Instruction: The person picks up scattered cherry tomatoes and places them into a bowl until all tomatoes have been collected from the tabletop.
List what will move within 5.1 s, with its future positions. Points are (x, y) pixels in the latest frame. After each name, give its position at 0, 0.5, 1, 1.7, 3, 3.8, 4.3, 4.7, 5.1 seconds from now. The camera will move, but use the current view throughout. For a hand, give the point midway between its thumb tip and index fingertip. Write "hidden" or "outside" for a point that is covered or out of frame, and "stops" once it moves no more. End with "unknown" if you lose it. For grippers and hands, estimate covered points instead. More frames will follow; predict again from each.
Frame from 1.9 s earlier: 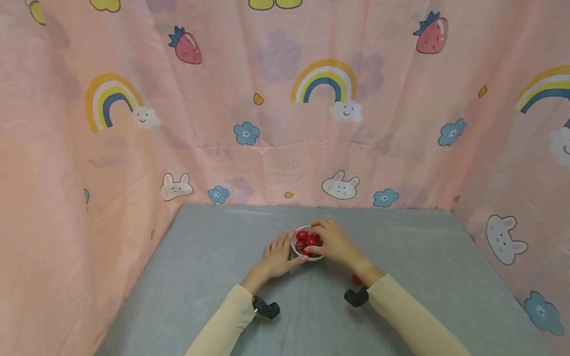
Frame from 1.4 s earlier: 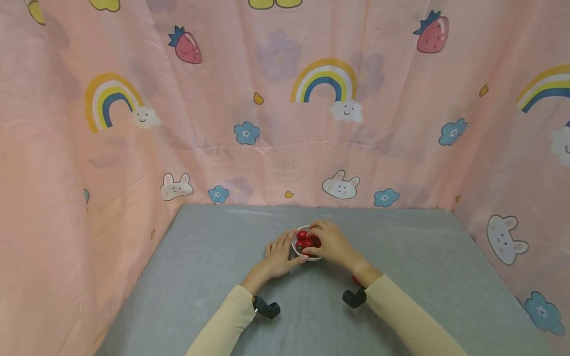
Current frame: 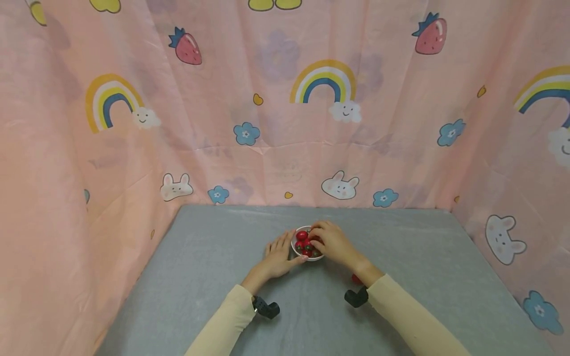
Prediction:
red cherry tomato: (356, 280) (356, 280) (356, 280) (356, 280) (356, 280) (359, 278) (359, 277) (353, 268) (340, 251)
right hand: (317, 240) (316, 242) (316, 241) (315, 242) (340, 246) (363, 275) (365, 278) (359, 269) (347, 252)

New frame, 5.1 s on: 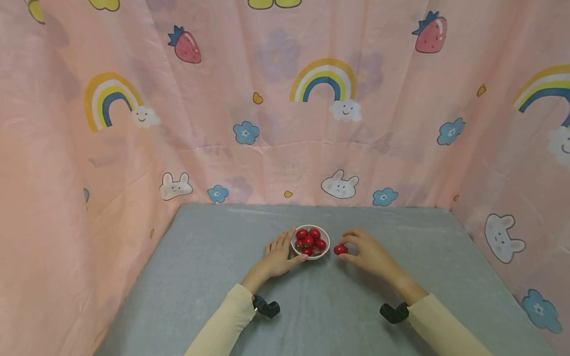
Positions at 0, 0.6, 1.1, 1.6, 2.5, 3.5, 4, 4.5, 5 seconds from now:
red cherry tomato: (340, 250) (322, 240) (317, 241) (317, 242) (308, 244) hidden hidden hidden hidden
right hand: (347, 251) (328, 240) (325, 238) (326, 240) (315, 243) (316, 248) (311, 244) (310, 244) (314, 234)

